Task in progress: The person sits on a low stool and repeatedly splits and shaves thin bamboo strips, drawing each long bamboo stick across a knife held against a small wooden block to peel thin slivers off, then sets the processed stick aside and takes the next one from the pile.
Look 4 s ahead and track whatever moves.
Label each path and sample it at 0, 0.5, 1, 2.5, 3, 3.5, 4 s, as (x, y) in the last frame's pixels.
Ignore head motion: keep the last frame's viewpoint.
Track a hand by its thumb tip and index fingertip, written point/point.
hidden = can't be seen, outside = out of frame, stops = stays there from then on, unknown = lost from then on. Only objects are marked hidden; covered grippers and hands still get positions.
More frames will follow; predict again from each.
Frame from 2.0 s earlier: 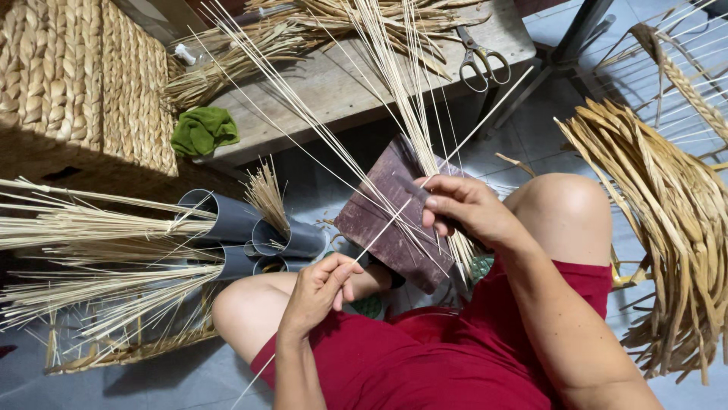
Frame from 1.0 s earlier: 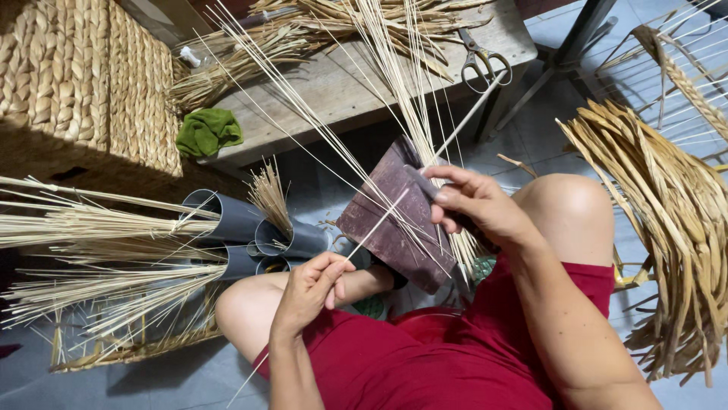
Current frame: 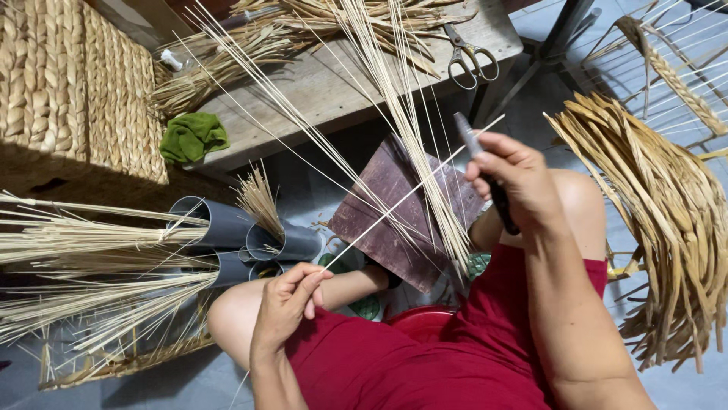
black-handled knife: (487, 173) (459, 207) (458, 194) (399, 227) (467, 188) (433, 220) (462, 185)
thin bamboo strip: (359, 238) (344, 239) (385, 223) (397, 185) (378, 217) (413, 179) (412, 184)
left hand: (320, 275)/(330, 277) (330, 264)/(340, 263) (356, 254)/(367, 258) (366, 242)/(375, 240) (357, 250)/(367, 247) (365, 250)/(374, 247) (352, 257)/(362, 255)
right hand: (480, 158)/(469, 139) (449, 186)/(432, 162) (450, 175)/(438, 165) (395, 218)/(379, 208) (451, 171)/(437, 151) (412, 207)/(398, 197) (446, 172)/(433, 157)

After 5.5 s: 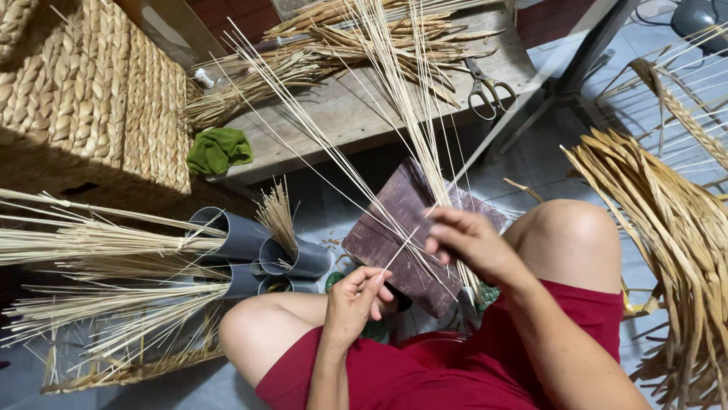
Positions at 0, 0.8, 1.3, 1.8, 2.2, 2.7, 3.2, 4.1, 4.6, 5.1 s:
black-handled knife: (455, 247) (431, 248) (423, 252) (455, 243) (432, 254) (461, 226) (431, 255) (399, 277) (400, 275) (431, 263)
thin bamboo strip: (450, 188) (450, 173) (448, 166) (464, 156) (478, 141) (490, 148) (469, 148) (462, 138) (446, 140) (500, 133)
left hand: (382, 274)/(391, 273) (386, 276)/(396, 273) (386, 276)/(393, 272) (385, 278)/(394, 273) (383, 277)/(391, 273) (376, 290)/(385, 287) (376, 285)/(383, 278) (375, 284)/(381, 275) (373, 283)/(380, 279) (370, 289)/(376, 286)
right hand: (435, 231)/(421, 220) (428, 241)/(414, 233) (417, 249)/(402, 241) (442, 233)/(426, 218) (421, 250)/(405, 240) (451, 217)/(438, 201) (419, 252)/(403, 240) (399, 272)/(384, 263) (395, 273)/(380, 264) (413, 255)/(398, 243)

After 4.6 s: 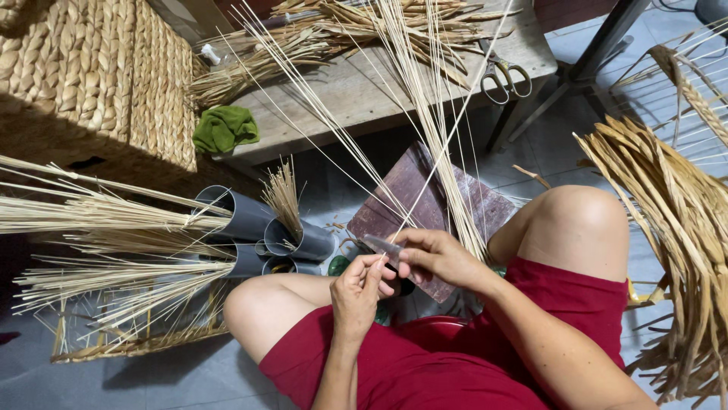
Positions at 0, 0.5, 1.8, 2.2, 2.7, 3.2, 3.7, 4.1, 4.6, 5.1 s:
black-handled knife: (407, 255) (439, 244) (443, 240) (468, 223) (429, 237) (415, 254) (451, 217) (456, 216) (439, 236) (461, 216)
thin bamboo strip: (460, 118) (516, 112) (525, 123) (483, 154) (483, 130) (520, 125) (506, 128) (508, 134) (482, 143) (495, 153)
left hand: (380, 263)/(386, 259) (376, 268)/(383, 265) (374, 265)/(378, 262) (365, 271)/(370, 266) (369, 270)/(374, 266) (374, 267)/(379, 262) (366, 272)/(363, 256) (334, 249)/(316, 225) (383, 254)/(390, 248) (351, 268)/(352, 251)
right hand: (402, 253)/(387, 244) (421, 235)/(406, 223) (426, 231)/(412, 219) (448, 207)/(435, 194) (421, 233)/(406, 223) (412, 246)/(395, 234) (445, 209)/(432, 193) (447, 207)/(434, 193) (425, 224)/(411, 212) (453, 202)/(440, 187)

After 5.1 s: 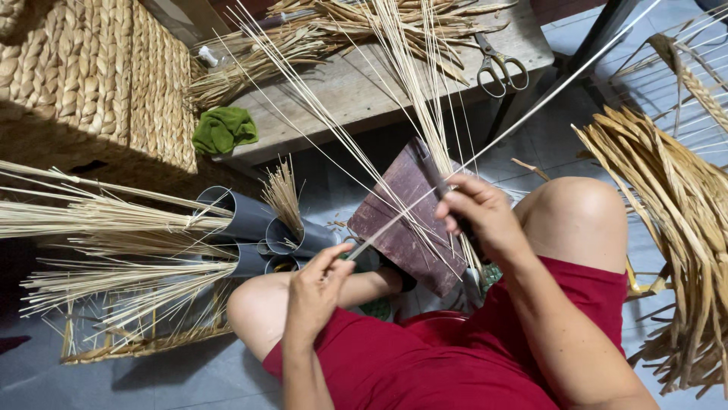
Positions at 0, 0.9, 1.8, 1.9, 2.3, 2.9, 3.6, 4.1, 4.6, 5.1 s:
black-handled knife: (457, 210) (478, 197) (518, 182) (530, 177) (439, 223) (465, 210) (512, 193) (467, 203) (469, 222) (506, 189)
thin bamboo strip: (489, 146) (444, 181) (378, 238) (370, 234) (382, 233) (381, 241) (338, 247) (373, 242) (350, 244) (420, 184)
left hand: (349, 263)/(350, 247) (362, 262)/(368, 251) (343, 263)/(350, 260) (337, 263)/(344, 261) (365, 254)/(371, 251) (360, 261)/(365, 256) (331, 265)/(338, 261) (351, 264)/(358, 259) (341, 261)/(350, 256) (344, 265)/(352, 257)
right hand: (449, 196)/(436, 181) (471, 181)/(462, 164) (516, 159)/(509, 145) (530, 153)/(525, 136) (434, 215)/(419, 195) (457, 194)/(445, 181) (503, 174)/(492, 154) (464, 194)/(453, 174) (455, 208)/(441, 185) (500, 171)/(495, 148)

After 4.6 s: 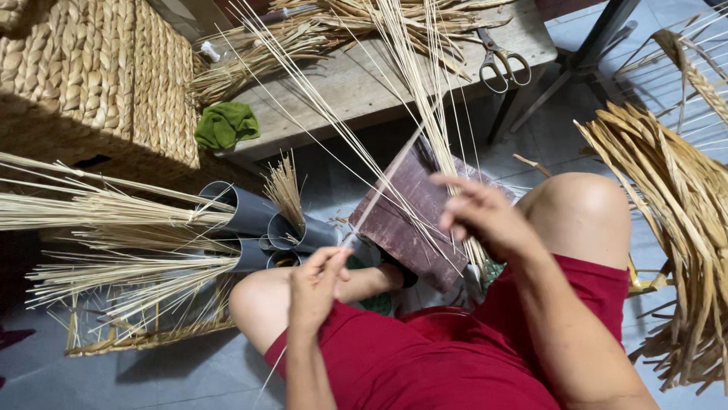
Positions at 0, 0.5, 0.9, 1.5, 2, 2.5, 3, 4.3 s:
black-handled knife: (469, 216) (506, 184) (483, 192) (463, 193) (495, 139) (485, 102) (495, 105) (476, 127)
thin bamboo strip: (350, 238) (421, 179) (286, 151) (343, 158) (347, 145) hidden hidden hidden
thin bamboo strip: hidden hidden hidden hidden hidden (403, 98) (402, 76) (437, 125)
left hand: (342, 255)/(350, 249) (344, 259)/(353, 251) (302, 187)/(307, 172) (346, 150)/(334, 139) (397, 132)/(397, 124) (416, 107)/(413, 109) (410, 74)/(412, 81) (408, 172)/(418, 173)
right hand: (455, 202)/(441, 180) (500, 165)/(495, 142) (478, 172)/(470, 154) (458, 176)/(450, 160) (492, 123)/(480, 112) (479, 83)/(466, 77) (488, 84)/(474, 78) (466, 111)/(451, 98)

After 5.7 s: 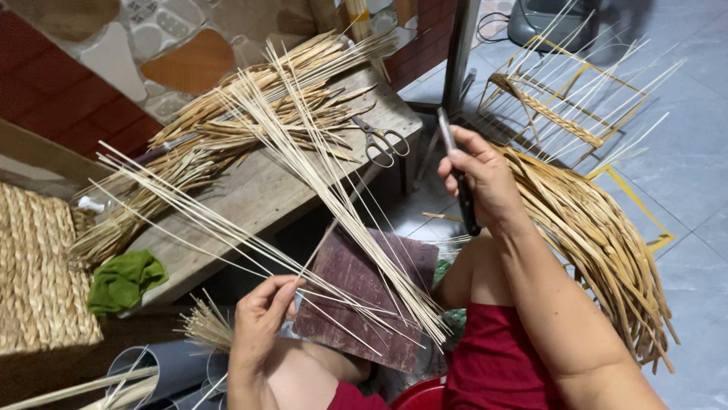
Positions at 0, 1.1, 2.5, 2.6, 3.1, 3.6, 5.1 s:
black-handled knife: (458, 173) (429, 211) (373, 257) (382, 244) (455, 182) (394, 232) (452, 189)
thin bamboo strip: (307, 264) (302, 265) (336, 252) (339, 243) (316, 259) (334, 247) (312, 275)
left hand: (295, 285)/(303, 281) (298, 276)/(306, 273) (316, 280)/(317, 271) (310, 280)/(311, 271) (301, 278)/(303, 269) (308, 278)/(307, 270) (297, 289)/(305, 287)
right hand: (445, 157)/(435, 135) (415, 197)/(401, 179) (360, 245)/(345, 233) (371, 230)/(357, 218) (443, 165)/(431, 149) (383, 219)/(371, 206) (447, 168)/(438, 155)

